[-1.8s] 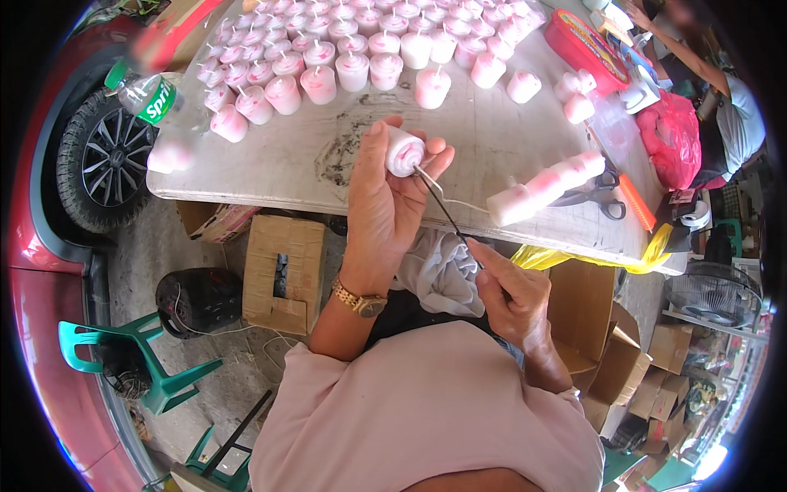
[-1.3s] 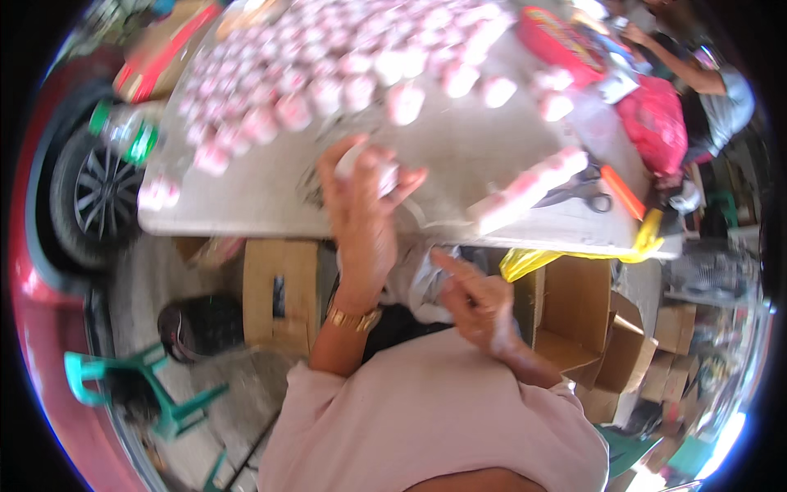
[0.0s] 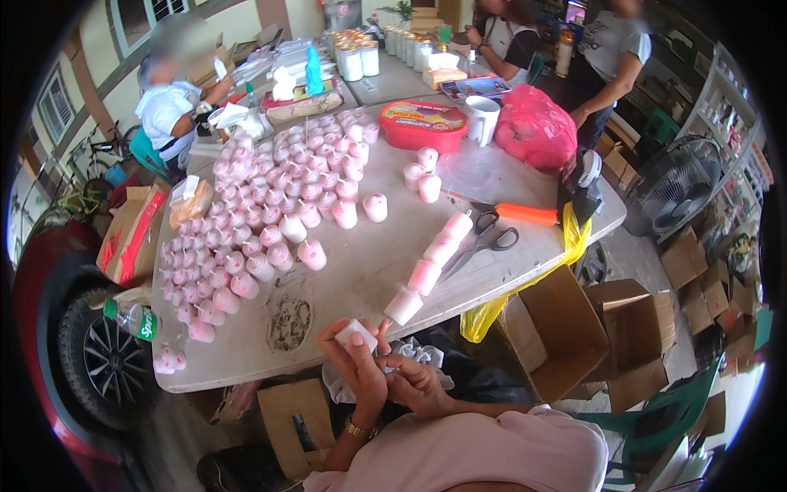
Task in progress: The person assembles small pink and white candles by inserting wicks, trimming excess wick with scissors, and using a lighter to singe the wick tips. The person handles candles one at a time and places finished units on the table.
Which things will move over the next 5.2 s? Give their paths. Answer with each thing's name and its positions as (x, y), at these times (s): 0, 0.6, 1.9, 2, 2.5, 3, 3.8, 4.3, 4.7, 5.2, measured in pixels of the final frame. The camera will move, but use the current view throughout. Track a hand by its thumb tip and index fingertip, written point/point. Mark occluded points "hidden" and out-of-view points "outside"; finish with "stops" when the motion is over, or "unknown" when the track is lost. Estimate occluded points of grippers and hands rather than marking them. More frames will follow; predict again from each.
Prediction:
thin metal rod: hidden hidden hidden (352, 257) (384, 261) stops
black-handled scissors: (477, 246) (477, 246) (477, 246) (477, 246) (477, 246) (477, 246) (537, 246) (419, 282) (408, 304) (408, 315)
small pink and white candle: (355, 338) (336, 336) (332, 315) (330, 318) (324, 321) (324, 321) (369, 324) (369, 329) (365, 328) (350, 324)
orange-handled knife: (519, 213) (519, 213) (519, 213) (519, 213) (508, 209) (508, 195) (490, 227) stops
left hand: (355, 333)/(345, 323) (367, 332)/(325, 314) (353, 310)/(324, 288) (352, 310)/(329, 295) (351, 311)/(328, 300) (351, 313)/(329, 301) (385, 310)/(367, 314) (381, 319)/(362, 318) (373, 318)/(355, 316) (363, 329)/(342, 305)
right hand: (388, 378)/(371, 364) (383, 376)/(363, 354) (398, 249)/(376, 239) (385, 243)/(361, 234) (515, 202)/(508, 193) (518, 195)/(512, 177) (528, 244)/(521, 240) (380, 303)/(377, 288) (358, 321)/(358, 299) (411, 336)/(389, 306)

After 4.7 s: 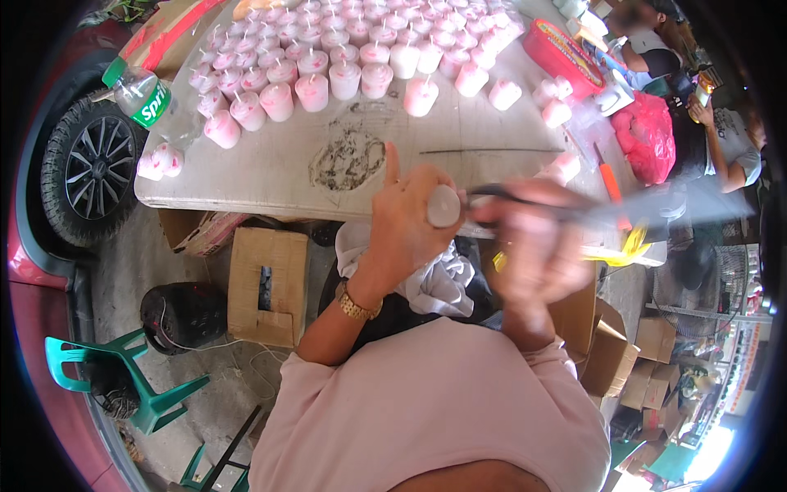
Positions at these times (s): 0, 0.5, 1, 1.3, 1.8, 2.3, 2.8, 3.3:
black-handled scissors: (584, 214) (505, 217) (490, 234) (454, 251) (407, 299) (409, 268) (408, 235) (423, 172)
small pink and white candle: (443, 207) (429, 193) (394, 190) (384, 187) (347, 183) (353, 188) (357, 178) (358, 124)
string of pink candles: (553, 172) (553, 172) (553, 172) (553, 172) (553, 172) (553, 172) (553, 172) (523, 174)
left hand: (455, 200)/(441, 188) (438, 207)/(437, 167) (429, 202)/(403, 176) (414, 201)/(383, 164) (318, 168)/(351, 165) (322, 177)/(353, 165) (325, 167)/(359, 156) (332, 112)/(362, 107)
right hand: (513, 197)/(520, 172) (501, 243)/(488, 198) (471, 256)/(466, 237) (444, 288)/(422, 257) (421, 349)/(382, 311) (392, 315)/(392, 267) (386, 269)/(400, 230) (400, 203)/(418, 176)

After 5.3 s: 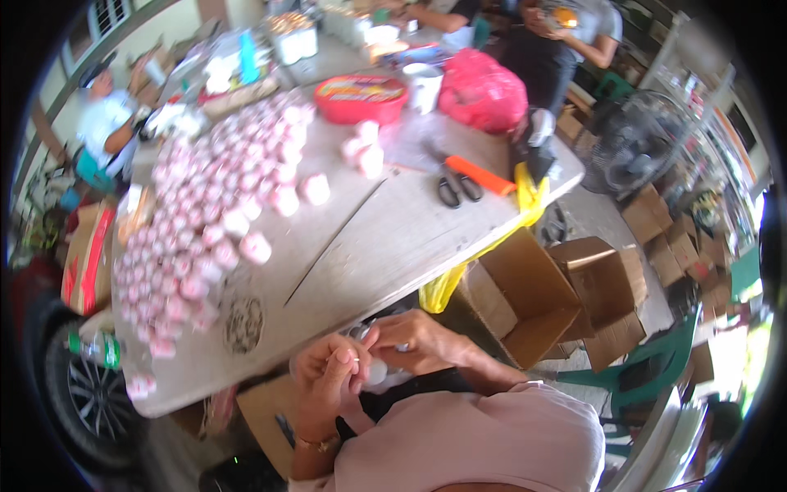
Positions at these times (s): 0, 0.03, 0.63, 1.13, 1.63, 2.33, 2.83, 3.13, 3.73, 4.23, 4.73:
string of pink candles: (378, 365) (372, 361) (380, 372) (379, 374) (379, 376) (367, 390) hidden hidden hidden hidden hidden
small pink and white candle: hidden hidden hidden hidden hidden (393, 216) (308, 211) (305, 200) (334, 167) stops
left hand: (347, 340)/(349, 370) (343, 338)/(347, 365) (360, 348)/(364, 347) (368, 354)/(374, 359) (354, 349)/(356, 329) (366, 370)/(381, 380) (365, 370)/(379, 377) (371, 371)/(385, 378) (359, 377)/(368, 378) (360, 368)/(365, 364) (349, 368)/(359, 357)
right hand: (379, 359)/(369, 354) (379, 354)/(369, 350) (373, 354)/(365, 332) (365, 368)/(346, 323) (376, 357)/(376, 350) (420, 211)/(390, 192) (314, 220)/(313, 195) (313, 204)/(304, 185) (353, 376)/(344, 367) (378, 339)/(380, 331) (373, 330)/(373, 323)

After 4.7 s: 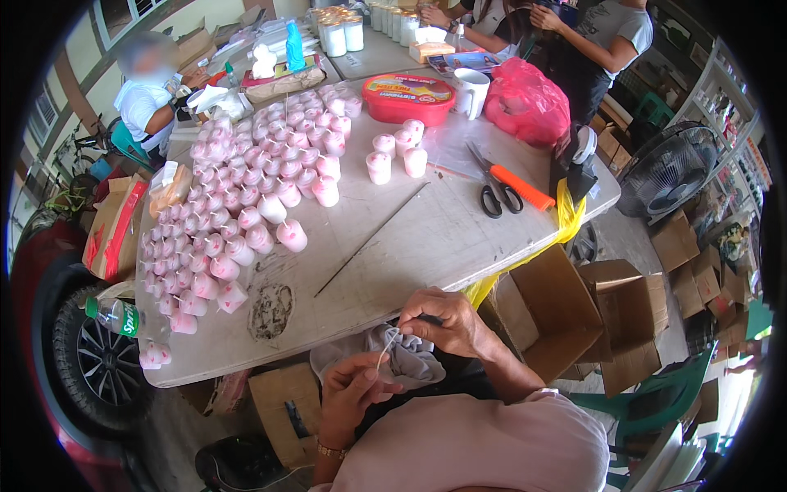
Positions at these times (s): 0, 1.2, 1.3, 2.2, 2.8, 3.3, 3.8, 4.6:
left hand: (373, 369)/(385, 359) (370, 360)/(371, 356) (368, 358)/(369, 355) (366, 351)/(366, 351) (372, 369)/(377, 368) (386, 366)/(386, 358) (375, 354)/(381, 352) (365, 350)/(365, 348)
right hand: (402, 335)/(404, 327) (383, 357)/(380, 348) (383, 354)/(381, 347) (375, 354)/(381, 346) (396, 326)/(400, 324) (396, 370)/(393, 359) (390, 353)/(381, 344) (376, 349)/(378, 345)

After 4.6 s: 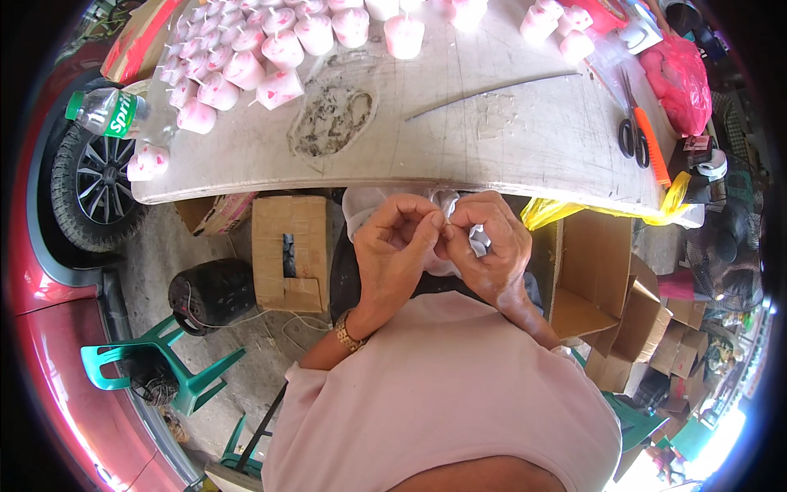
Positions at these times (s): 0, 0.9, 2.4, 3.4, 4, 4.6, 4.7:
small pink and white candle: hidden hidden hidden hidden (473, 254) (481, 196) (500, 188)
left hand: (438, 218)/(438, 215) (445, 226)/(448, 219) (449, 237)/(448, 233) (448, 246)/(437, 251) (460, 286)/(469, 243) (522, 292)/(535, 304) (527, 274)/(535, 282)
right hand: (450, 222)/(459, 219) (454, 224)/(461, 216) (461, 220)/(468, 221) (473, 240)/(471, 235) (588, 233)/(600, 231) (552, 259)/(515, 248) (519, 256)/(487, 253)

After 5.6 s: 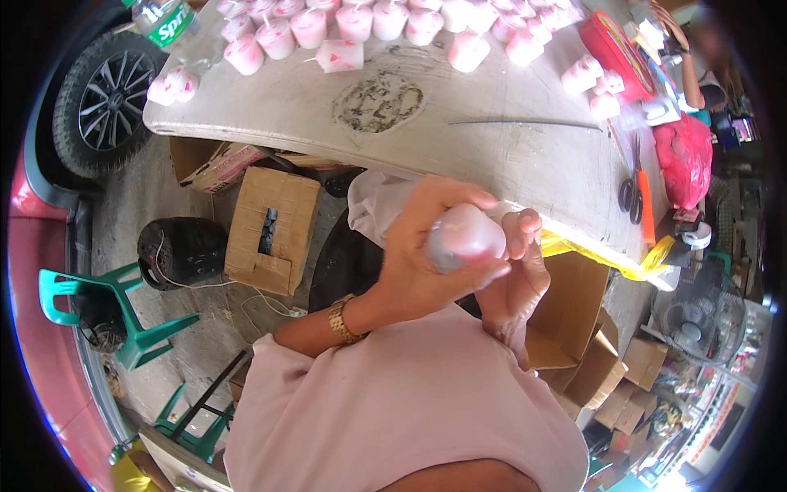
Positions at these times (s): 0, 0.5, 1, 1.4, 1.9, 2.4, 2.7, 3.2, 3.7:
black-handled scissors: (633, 178) (633, 178) (633, 178) (633, 178) (633, 178) (633, 178) (632, 182) (620, 191) (606, 245)
string of pink candles: hidden hidden hidden hidden (500, 222) (469, 226) (449, 228) (418, 231) (418, 231)
small pink and white candle: (467, 236) (441, 247) (442, 247) (444, 248) (443, 248) (373, 254) (442, 240) (483, 251) (477, 246)
left hand: (496, 267)/(486, 210) (489, 252)/(472, 254) (485, 255)/(467, 260) (485, 259)/(468, 263) (482, 261)/(465, 268) (440, 268)/(420, 265) (470, 277)/(468, 237) (501, 289)/(501, 245) (491, 254)/(481, 238)
right hand: (542, 236)/(529, 229) (503, 238)/(496, 245) (501, 247)/(496, 261) (506, 258)/(496, 277) (494, 265)/(487, 289) (475, 276)/(463, 267) (634, 199)/(636, 195) (620, 203)/(633, 194) (546, 244)/(579, 234)

